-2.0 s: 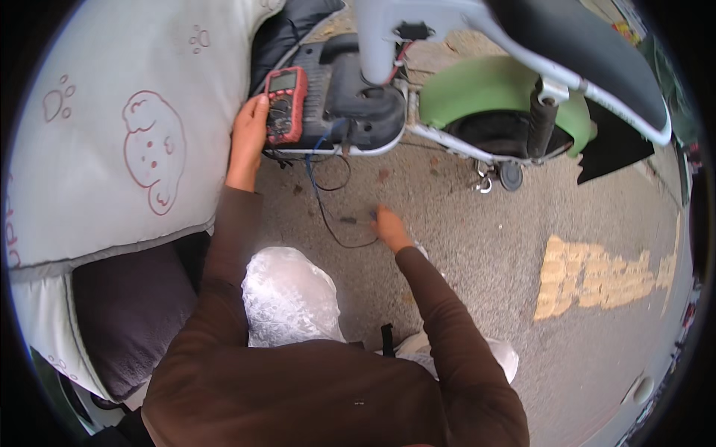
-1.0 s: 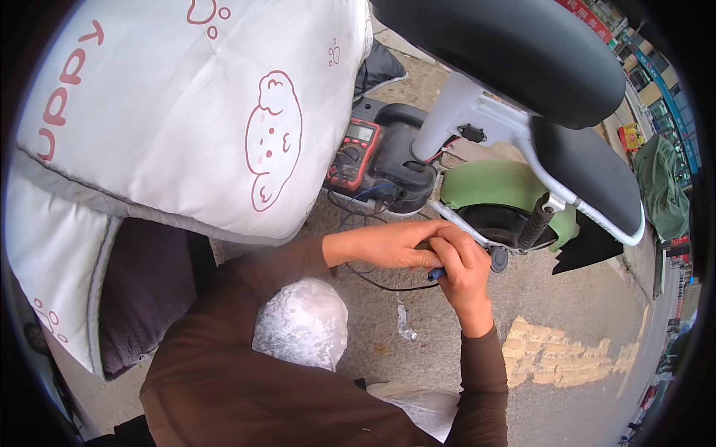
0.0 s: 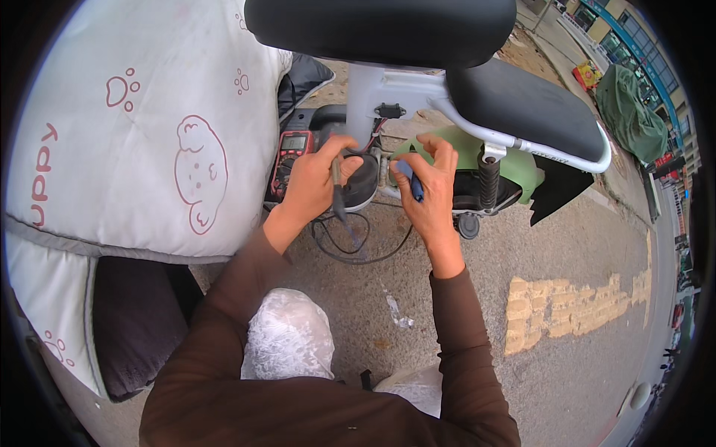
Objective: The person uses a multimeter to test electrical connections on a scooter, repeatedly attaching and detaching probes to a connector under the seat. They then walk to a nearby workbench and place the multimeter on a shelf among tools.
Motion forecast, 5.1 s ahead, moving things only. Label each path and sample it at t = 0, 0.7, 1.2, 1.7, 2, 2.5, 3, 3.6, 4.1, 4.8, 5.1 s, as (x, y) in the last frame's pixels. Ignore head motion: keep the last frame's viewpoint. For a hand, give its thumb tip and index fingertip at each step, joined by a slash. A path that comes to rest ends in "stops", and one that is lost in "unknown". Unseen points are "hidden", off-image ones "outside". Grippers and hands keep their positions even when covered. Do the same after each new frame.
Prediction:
test probe with blue lead: (338, 188) (344, 135) (330, 128) (322, 120) (320, 121) (311, 113) (307, 111) (313, 108) (317, 105) (333, 124) (364, 139)
black test probe with blue tape: (412, 181) (451, 132) (429, 177) (425, 166) (422, 162) (427, 153) (412, 151) (416, 150) (422, 149) (425, 140) (424, 138)
black charging port flap: (389, 111) (389, 111) (389, 111) (393, 103) (391, 110) (394, 98) stops
left hand: (359, 167)/(351, 150) (377, 123)/(389, 94) (377, 130)/(390, 128) (374, 113)/(392, 107) (368, 112)/(382, 106) (362, 91)/(378, 90) (359, 90)/(377, 88) (360, 90)/(378, 87) (360, 87)/(378, 88) (369, 113)/(370, 114) (387, 122)/(375, 114)
right hand: (397, 160)/(410, 155) (436, 103)/(418, 99) (417, 158)/(412, 159) (409, 152)/(416, 143) (402, 147)/(413, 139) (405, 139)/(417, 134) (400, 133)/(407, 128) (403, 132)/(410, 130) (408, 133)/(414, 130) (406, 125)/(406, 107) (406, 125)/(404, 105)

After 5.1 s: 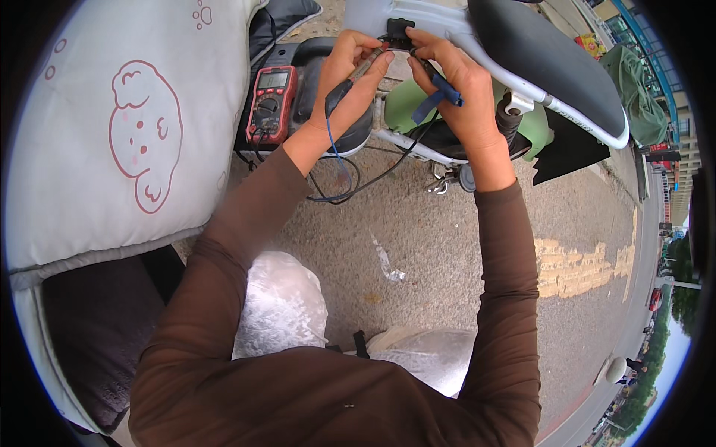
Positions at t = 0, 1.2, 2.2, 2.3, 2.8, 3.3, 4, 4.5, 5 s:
test probe with blue lead: (352, 78) (369, 88) (363, 87) (363, 88) (360, 88) stops
right hand: (414, 61)/(415, 38) (418, 61)/(426, 53) (416, 62)/(419, 47) (417, 64)/(419, 47) (416, 64)/(424, 56) stops

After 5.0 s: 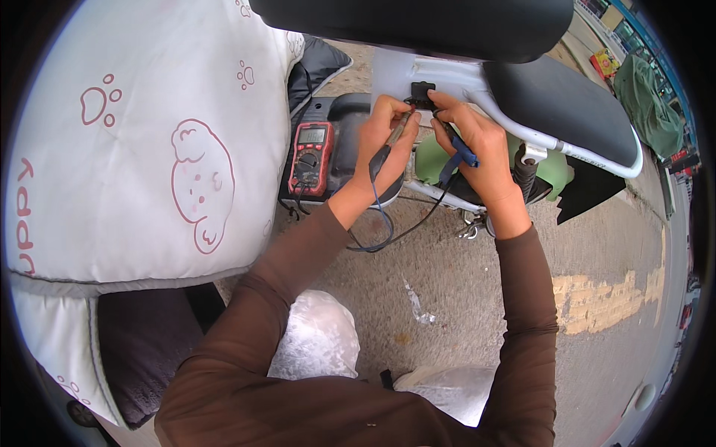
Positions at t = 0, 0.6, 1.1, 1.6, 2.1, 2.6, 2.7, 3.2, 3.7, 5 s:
black test probe with blue tape: (455, 141) (465, 148) (459, 148) (471, 151) (481, 151) stops
left hand: (419, 116)/(407, 113) (423, 120)/(412, 114) (420, 121)/(424, 110) stops
right hand: (441, 125)/(447, 117) (442, 126)/(451, 121) (440, 127)/(444, 117) (445, 125)/(450, 119) (456, 124)/(457, 119) stops

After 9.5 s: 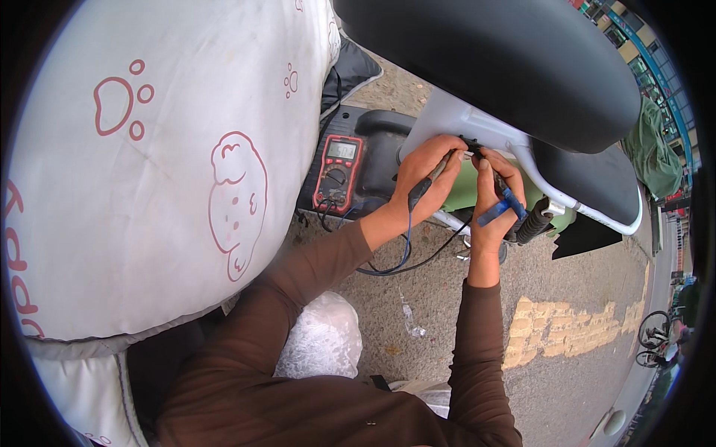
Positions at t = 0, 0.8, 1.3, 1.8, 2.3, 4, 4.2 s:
red digital multimeter: (338, 174) (338, 174) (338, 174) (338, 174) (338, 174) (438, 334) (433, 346)
test probe with blue lead: (432, 175) (430, 173) (425, 166) (411, 168) hidden hidden hidden
black test probe with blue tape: (505, 190) (501, 187) (497, 181) (484, 187) (441, 256) (413, 241) (397, 247)
left hand: (459, 154)/(459, 148) (457, 153)/(458, 146) (454, 149)/(456, 143) (447, 156)/(448, 150) (427, 227)/(439, 217) (440, 345)/(440, 320) (434, 339)/(433, 327)
right hand: (483, 162)/(487, 158) (480, 160)/(484, 155) (476, 155)/(479, 150) (463, 163)/(462, 161) (423, 251)/(407, 251) (408, 256)/(417, 263) (396, 266)/(405, 270)

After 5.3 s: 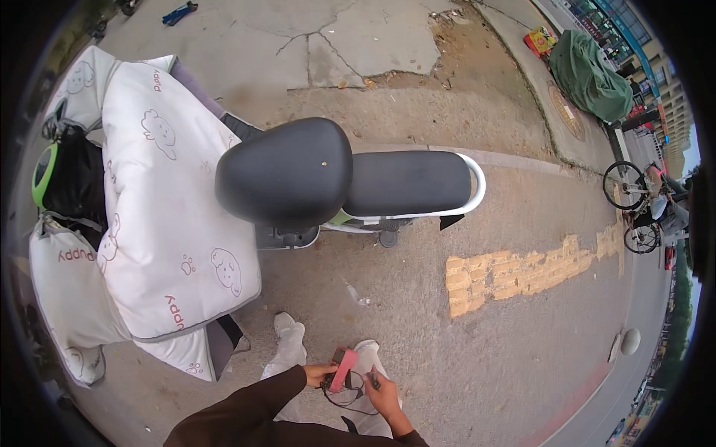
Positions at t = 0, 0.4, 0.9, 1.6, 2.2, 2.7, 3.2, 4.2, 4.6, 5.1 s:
red digital multimeter: (341, 371) (300, 376) (202, 402) hidden (44, 333) (52, 282) (40, 131) hidden (109, 24) (82, 196)
black test probe with blue tape: (375, 381) (372, 384) outside (53, 360) (51, 320) (58, 296) (54, 170) (132, 1) hidden hidden
left hand: (334, 365)/(346, 370) (290, 374)/(311, 372) (172, 388)/(221, 389) unknown
right hand: (363, 379)/(366, 374) (358, 382)/(361, 374) (297, 433)/(279, 430) (70, 169)/(59, 168) (84, 143)/(83, 144) (81, 142)/(78, 139) (90, 148)/(93, 144) (236, 177)/(239, 184) (242, 142)/(242, 147) (142, 151)/(149, 175)

